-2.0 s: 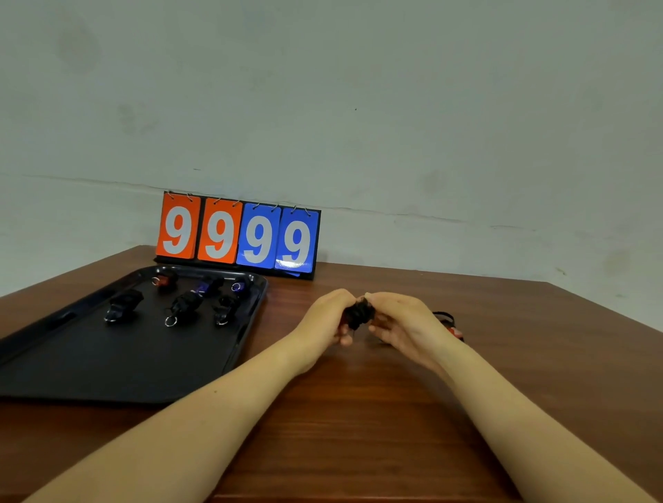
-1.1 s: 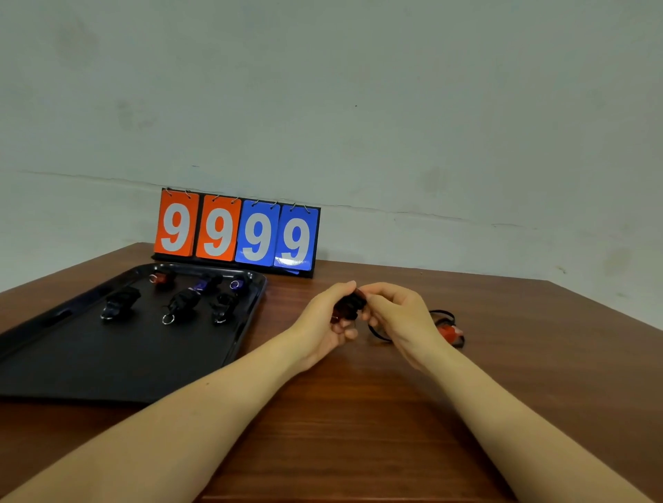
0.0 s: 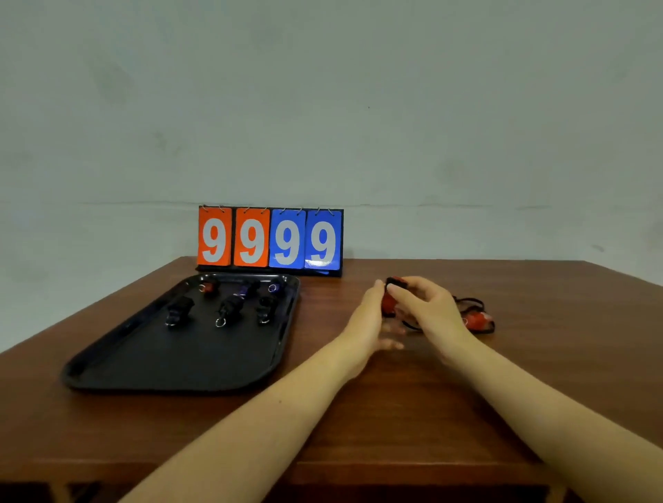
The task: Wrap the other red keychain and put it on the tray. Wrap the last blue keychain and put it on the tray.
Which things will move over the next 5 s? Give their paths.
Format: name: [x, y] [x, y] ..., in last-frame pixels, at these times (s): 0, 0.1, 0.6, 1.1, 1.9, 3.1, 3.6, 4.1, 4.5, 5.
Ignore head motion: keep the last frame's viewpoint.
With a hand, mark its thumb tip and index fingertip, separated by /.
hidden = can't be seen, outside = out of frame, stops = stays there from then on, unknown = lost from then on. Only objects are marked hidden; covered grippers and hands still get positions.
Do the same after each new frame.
red whistle keychain with black cord: [392, 297] [393, 291] [263, 318] [138, 341] [128, 344] stops
blue whistle keychain with black cord: hidden hidden [434, 314] [434, 314] [434, 314] [385, 257] [365, 262] [314, 237] [281, 255] [272, 257]
left hand: [383, 279]/[401, 294] [381, 284]/[377, 280] [187, 298]/[203, 292] [76, 331]/[104, 334] [272, 319]/[276, 309] [388, 261]/[386, 259] [368, 268]/[366, 268] [324, 240]/[329, 243] [288, 254]/[293, 258] [281, 255]/[282, 257]
right hand: [390, 284]/[387, 277] [389, 282]/[386, 275] [257, 293]/[256, 296] [126, 323]/[144, 335] [367, 321]/[357, 316] [461, 308]/[445, 305] [486, 323]/[458, 310] [389, 282]/[390, 302] [487, 229]/[480, 247] [491, 257]/[489, 267]

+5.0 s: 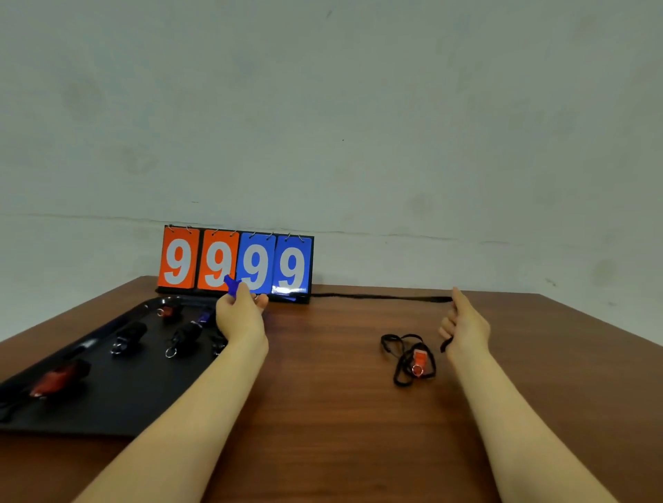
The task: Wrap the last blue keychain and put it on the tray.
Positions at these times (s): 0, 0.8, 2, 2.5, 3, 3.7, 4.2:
blue whistle keychain with black cord: [233, 285] [322, 277] [341, 317] [316, 305] [348, 318] [333, 312] [351, 324]
left hand: [243, 283]/[245, 285] [330, 274]/[333, 275] [341, 316]/[339, 306] [314, 300]/[314, 290] [344, 316]/[352, 306] [330, 309]/[332, 293] [348, 322]/[359, 307]
right hand: [450, 293]/[447, 302] [335, 320]/[324, 311] [399, 298]/[391, 305] [332, 327]/[328, 336] [367, 299]/[360, 310] [339, 325]/[326, 332] [360, 304]/[352, 318]

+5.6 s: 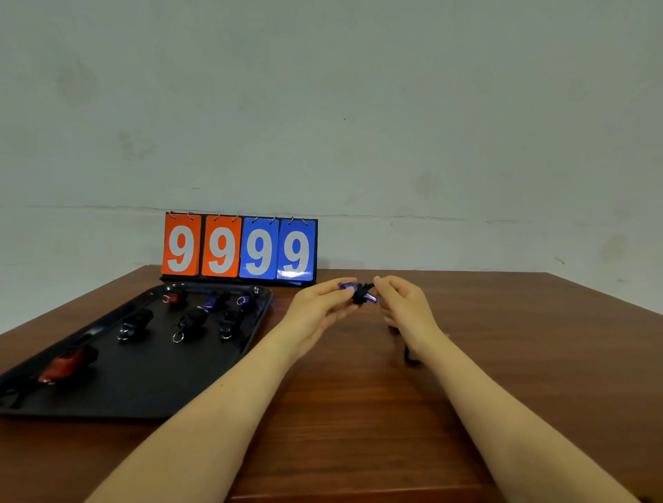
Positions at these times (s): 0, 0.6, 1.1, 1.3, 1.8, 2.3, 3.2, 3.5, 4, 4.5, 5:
blue whistle keychain with black cord: [360, 294] [351, 285] [348, 301] [359, 310] [360, 289] [345, 288] [359, 287] [347, 280] [352, 290] [358, 287] [347, 289]
left hand: [353, 291]/[358, 280] [342, 286]/[346, 274] [343, 296]/[351, 286] [353, 303]/[364, 296] [350, 289]/[361, 280] [336, 286]/[339, 272] [351, 285]/[362, 281] [337, 276]/[339, 279] [349, 282]/[344, 284] [349, 284]/[351, 282] [341, 275]/[353, 275]
right hand: [375, 278]/[370, 298] [357, 297]/[353, 318] [369, 284]/[364, 305] [372, 285]/[372, 305] [363, 291]/[362, 310] [351, 302]/[343, 319] [370, 286]/[358, 290] [357, 294]/[346, 301] [367, 287]/[363, 285] [369, 280]/[358, 281] [356, 291]/[349, 289]

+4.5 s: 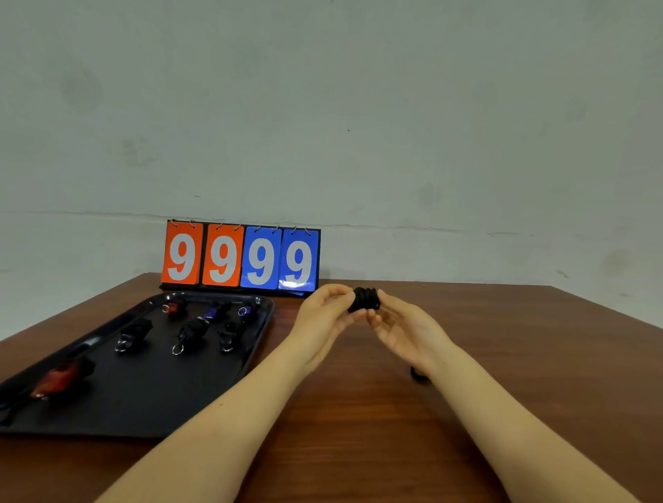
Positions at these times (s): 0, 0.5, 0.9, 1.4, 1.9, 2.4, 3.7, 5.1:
blue whistle keychain with black cord: [364, 300] [352, 302] [349, 305] [353, 309] [350, 302] [341, 298] [349, 305] [355, 308]
left hand: [354, 297]/[356, 295] [346, 287]/[358, 287] [351, 292]/[358, 298] [366, 289]/[367, 312] [351, 281]/[357, 305] [341, 283]/[348, 301] [349, 293]/[359, 299] [353, 294]/[360, 302]
right hand: [375, 293]/[363, 293] [361, 304]/[354, 301] [358, 307]/[351, 307] [370, 302]/[361, 312] [368, 293]/[366, 300] [356, 302]/[359, 312] [361, 301]/[362, 307] [365, 297]/[355, 299]

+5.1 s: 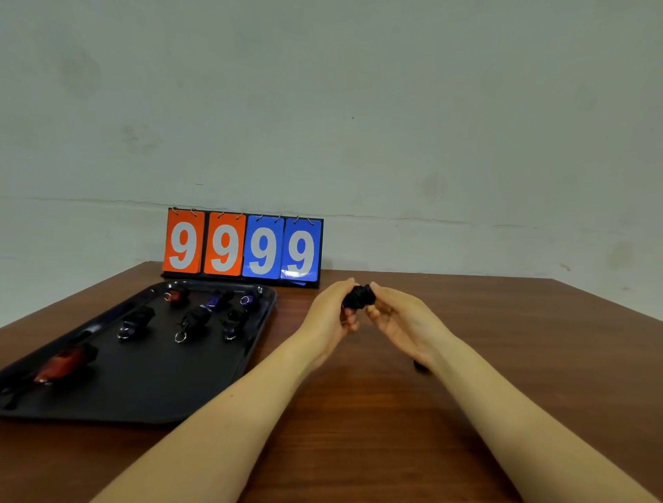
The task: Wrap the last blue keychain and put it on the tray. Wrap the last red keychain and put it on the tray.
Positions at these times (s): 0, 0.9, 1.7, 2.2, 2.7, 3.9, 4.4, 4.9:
blue whistle keychain with black cord: [358, 298] [353, 295] [364, 293] [303, 351] [155, 361] stops
red whistle keychain with black cord: [449, 345] [449, 345] [449, 345] [449, 345] [449, 345] [449, 345] [438, 334] [433, 328]
left hand: [357, 283]/[364, 292] [357, 281]/[366, 295] [354, 285]/[369, 299] [173, 302]/[183, 287] outside/[36, 353] [357, 350]/[365, 345] [443, 339]/[436, 334] [444, 336]/[434, 322]
right hand: [369, 286]/[359, 289] [367, 294]/[355, 288] [362, 296]/[371, 278] [292, 346]/[304, 319] [140, 351]/[154, 333] [478, 342]/[477, 334] [452, 354]/[448, 347] [467, 335]/[467, 356]

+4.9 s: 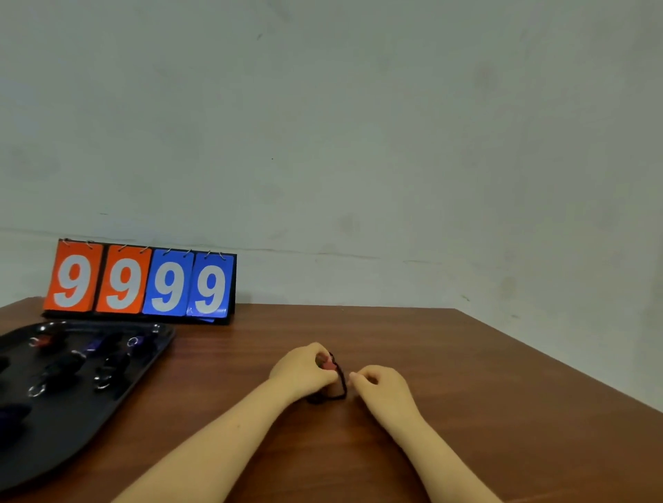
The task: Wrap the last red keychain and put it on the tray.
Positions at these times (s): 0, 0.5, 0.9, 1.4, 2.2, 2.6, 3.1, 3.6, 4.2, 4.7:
red whistle keychain with black cord: [327, 364] [289, 342] [263, 324] [256, 328] [271, 327] [264, 332] [291, 334] [264, 334] [290, 344] [281, 328]
left hand: [336, 372]/[330, 358] [298, 343]/[300, 332] [268, 317]/[269, 315] [256, 316]/[260, 316] [265, 319]/[271, 318] [262, 325]/[265, 317] [282, 327]/[292, 321] [263, 325]/[267, 316] [287, 338]/[300, 332] [272, 322]/[281, 313]
right hand: [352, 370]/[352, 390] [332, 374]/[337, 363] [271, 375]/[289, 331] [264, 366]/[273, 381] [285, 347]/[280, 364] [270, 350]/[259, 360] [300, 328]/[287, 341] [272, 344]/[266, 365] [307, 321]/[297, 341] [286, 337]/[283, 360]

